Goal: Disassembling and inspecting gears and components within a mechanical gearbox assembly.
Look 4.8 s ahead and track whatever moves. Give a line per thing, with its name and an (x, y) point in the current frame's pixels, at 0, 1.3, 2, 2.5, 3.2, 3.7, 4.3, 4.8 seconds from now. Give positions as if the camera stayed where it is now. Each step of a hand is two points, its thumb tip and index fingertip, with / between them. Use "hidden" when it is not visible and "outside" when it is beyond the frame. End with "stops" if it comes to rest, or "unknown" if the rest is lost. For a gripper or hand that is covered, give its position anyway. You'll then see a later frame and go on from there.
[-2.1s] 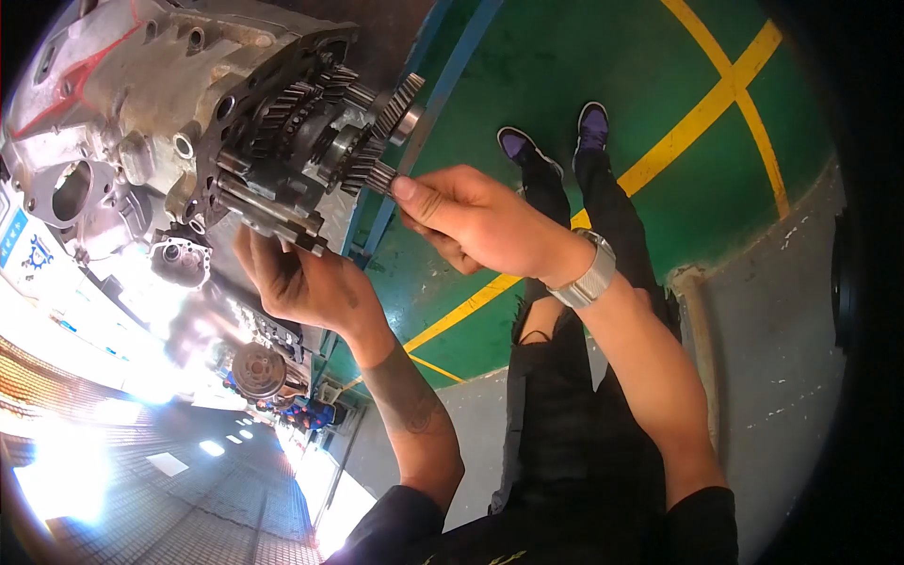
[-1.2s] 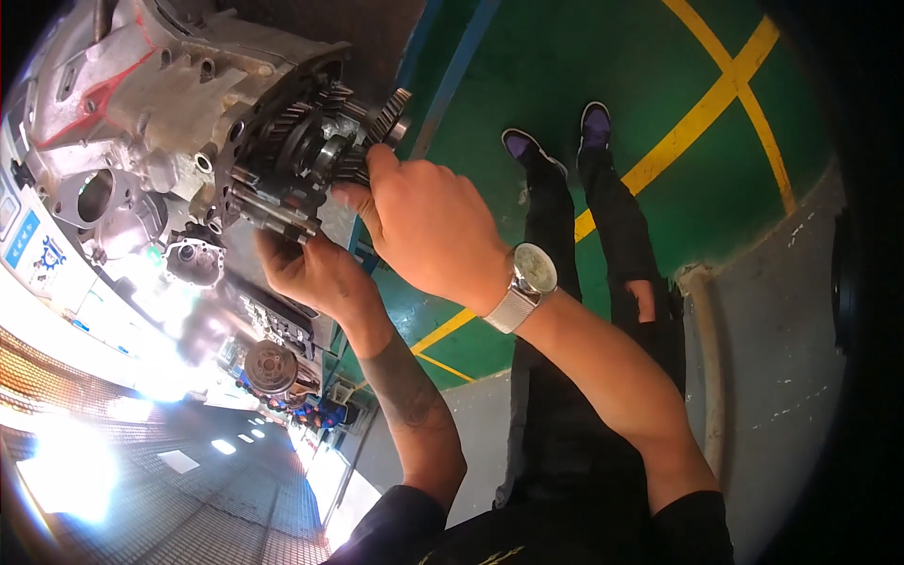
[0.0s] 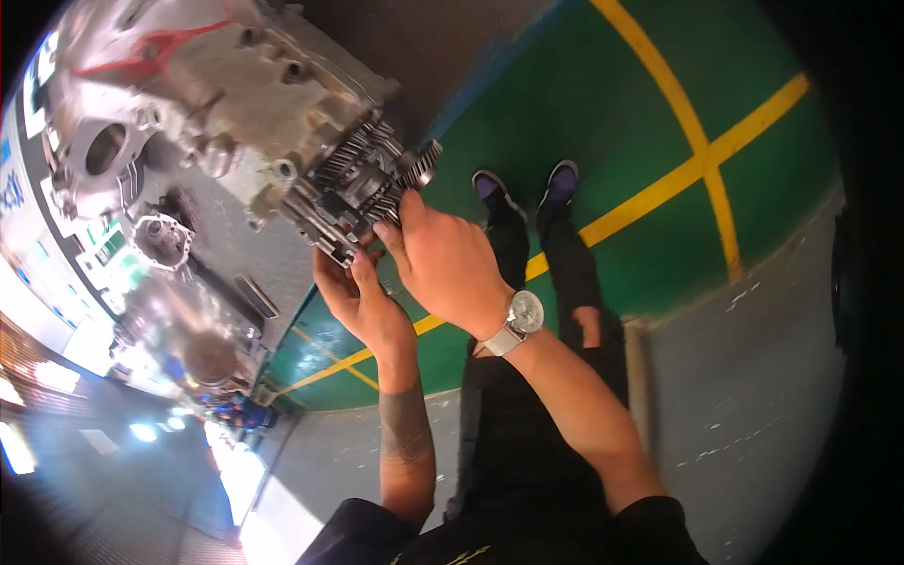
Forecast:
bent metal speed handle wrench: hidden outside hidden hidden (252, 431) (228, 264) (225, 188) (232, 189)
small steel gear: hidden (168, 18) (168, 18) (168, 18) (168, 18) (168, 18) (168, 18) (233, 94)
splined gearbox shaft: (395, 215) hidden (428, 244) stops
left hand: (360, 249)/(332, 234) (287, 57)/(198, 130) (422, 100)/(272, 142) (278, 203)/(323, 285) (266, 312)/(271, 308) (291, 308)/(299, 300) (276, 324)/(298, 318) (273, 331)/(295, 325)
right hand: (386, 231)/(414, 230) outside unknown

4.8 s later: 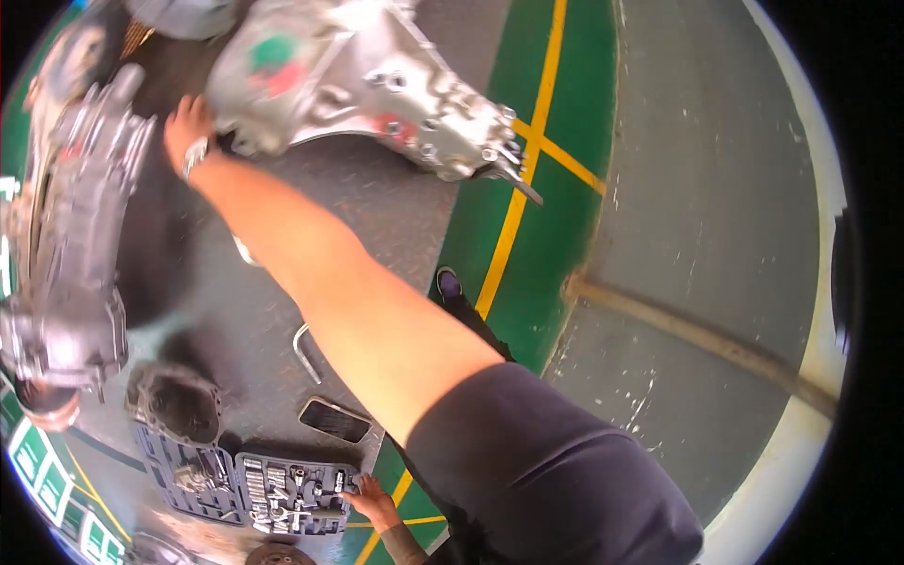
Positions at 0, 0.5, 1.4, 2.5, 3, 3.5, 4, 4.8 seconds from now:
small steel gear: (302, 157) (490, 235) (486, 223) (486, 211) (498, 164) (463, 162) stops
left hand: (339, 492)/(350, 477) (419, 282)/(401, 265) (416, 216)/(408, 203) (443, 210)/(431, 202) (444, 229)/(417, 225) (468, 267)/(438, 255) (468, 239)/(438, 231) (484, 207)/(457, 208)
right hand: (176, 122)/(182, 116) (495, 238)/(483, 223) (485, 202)/(467, 189) (482, 216)/(471, 201) (501, 168)/(482, 160) (470, 168)/(454, 171) (462, 154)/(461, 185) (466, 150)/(457, 180)

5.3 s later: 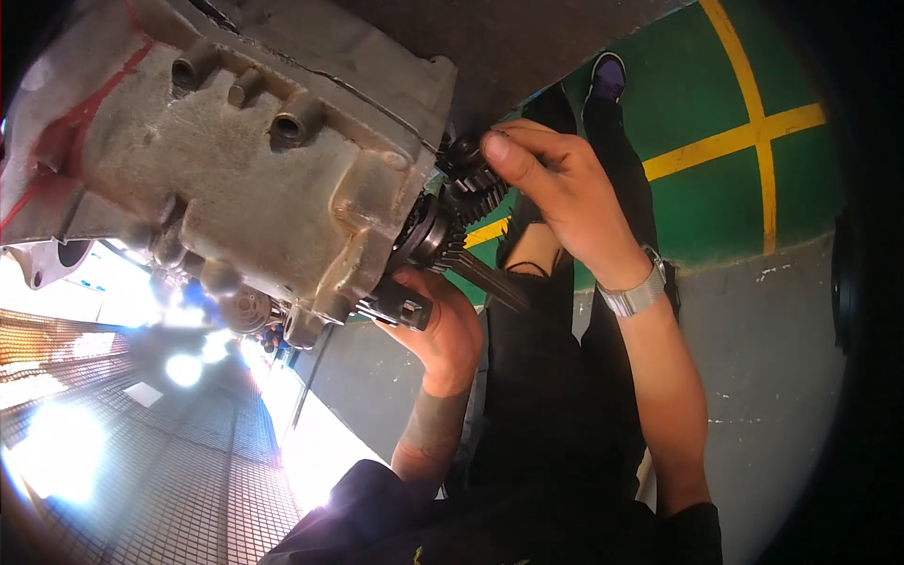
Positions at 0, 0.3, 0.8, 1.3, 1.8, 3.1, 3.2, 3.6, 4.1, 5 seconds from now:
small steel gear: (470, 160) (463, 159) (516, 159) (507, 239) (572, 146) (473, 254) (487, 234) (376, 184) (419, 107) (252, 109)
left hand: (395, 263)/(380, 240) (384, 272)/(374, 232) (369, 264)/(347, 241) (376, 276)/(333, 264) (368, 266)/(364, 216) (484, 267)/(472, 244) (474, 252)/(457, 232) (390, 195)/(349, 198) (409, 110)/(362, 107) (252, 111)/(230, 107)
right hand: (487, 145)/(487, 168) (479, 137)/(476, 158) (521, 154)/(507, 145) (474, 240)/(460, 210) (554, 174)/(535, 113) (475, 267)/(487, 268) (479, 247)/(485, 243) (609, 262)/(604, 253) (570, 268)/(565, 255) (295, 168)/(295, 158)

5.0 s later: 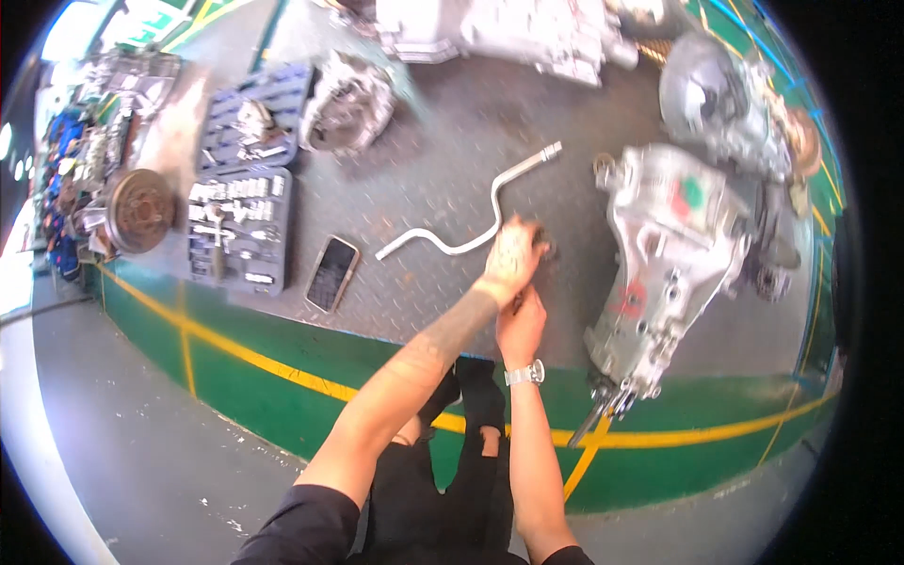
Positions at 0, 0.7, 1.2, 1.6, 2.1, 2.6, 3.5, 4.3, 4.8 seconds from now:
bent metal speed handle wrench: (477, 242) (477, 242) (477, 242) (477, 242) (477, 242) (477, 242) (513, 113) (804, 389) (809, 309)
left hand: (550, 253)/(543, 228) (284, 215)/(284, 212) (296, 167)/(284, 162) (285, 162)/(286, 155) (273, 156)/(272, 148) (502, 237)/(505, 223) (414, 137)/(405, 144) (814, 360)/(792, 358) (823, 274)/(807, 289)
right hand: (513, 296)/(518, 291) (521, 301)/(525, 287) (518, 373)/(521, 363) (499, 397)/(502, 387) (522, 405)/(523, 397) (678, 352)/(675, 355) (684, 346)/(717, 323) unknown

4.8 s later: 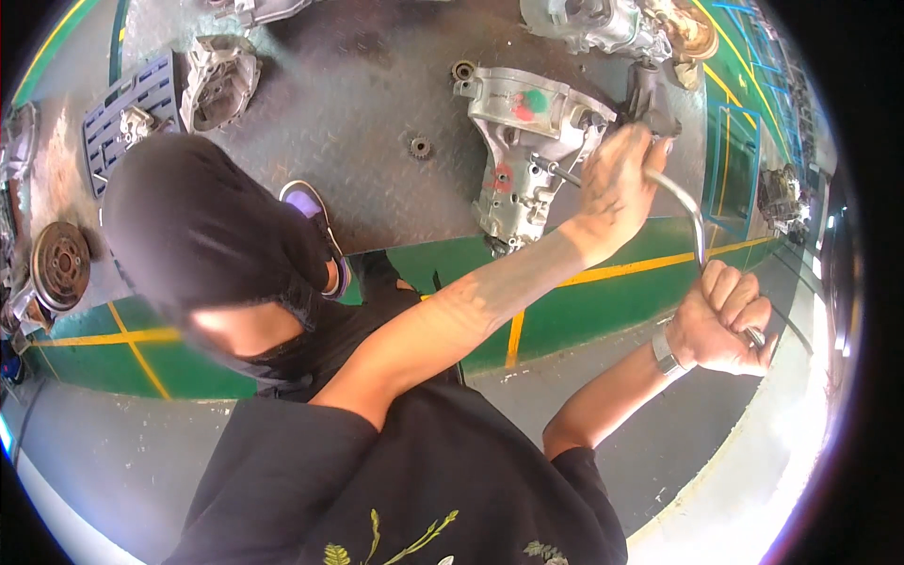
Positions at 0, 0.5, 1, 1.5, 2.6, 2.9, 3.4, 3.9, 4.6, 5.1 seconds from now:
bent metal speed handle wrench: (657, 177) (642, 202) (673, 165) hidden (631, 260) (635, 260) (674, 160) (649, 256) (675, 159) (630, 274)
left hand: (671, 151)/(652, 162) (666, 208)/(666, 210) (646, 182)/(649, 187) (630, 154)/(643, 128) (627, 258)/(627, 259) (636, 269)/(647, 268) (660, 175)/(660, 173) (633, 254)/(638, 248) (646, 222)/(653, 212) (632, 279)/(636, 275)
right hand: (776, 342)/(738, 328) (778, 279)/(748, 286) (768, 319)/(740, 318) (714, 227)/(731, 217) (781, 264)/(755, 279) (774, 266)/(754, 277) (764, 285)/(733, 291) (773, 309)/(752, 317) (769, 300)/(739, 307) (764, 309)/(739, 308)

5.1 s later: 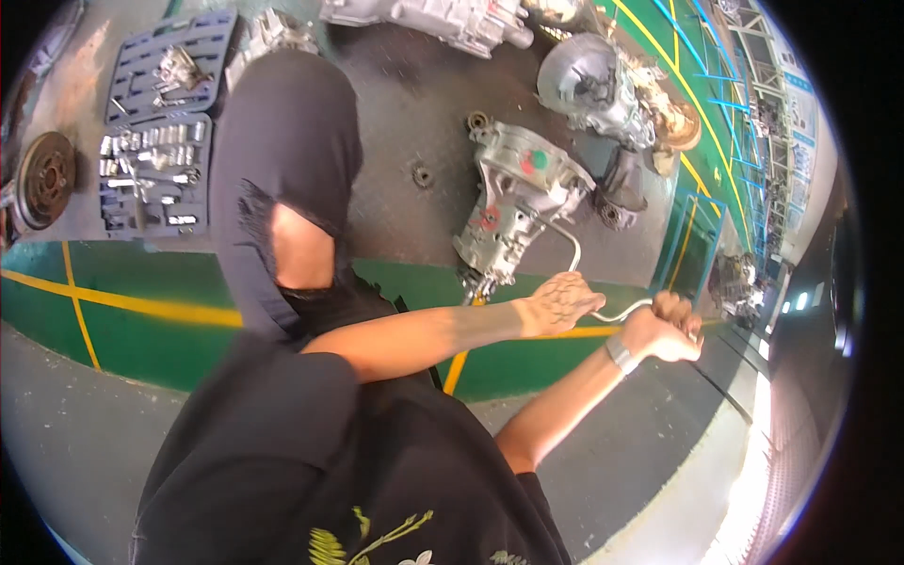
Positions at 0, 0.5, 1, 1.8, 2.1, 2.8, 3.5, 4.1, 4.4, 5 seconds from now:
bent metal speed handle wrench: (588, 307) (583, 239) (589, 269) (472, 318) (443, 215) (482, 273) (483, 300) (510, 326) (579, 352) (642, 236)
long steel bolt: (119, 105) (119, 105) (119, 105) (119, 118) (203, 109) (587, 197) hidden hidden hidden hidden
left hand: (588, 311)/(592, 308) (607, 277)/(605, 269) (577, 264)/(587, 257) (134, 129)/(130, 137) (111, 131)/(110, 137) (566, 205)/(565, 200) (527, 191)/(532, 190) (546, 207)/(555, 192) (557, 345)/(553, 337) (627, 204)/(611, 211)
right hand: (705, 330)/(683, 328) (665, 301)/(629, 308) (698, 301)/(670, 305) (570, 283)/(559, 316) (473, 228)/(471, 257) (462, 269)/(453, 289) (480, 294)/(465, 309) (524, 309)/(504, 317) (656, 371)/(630, 370) (700, 290)/(679, 298)

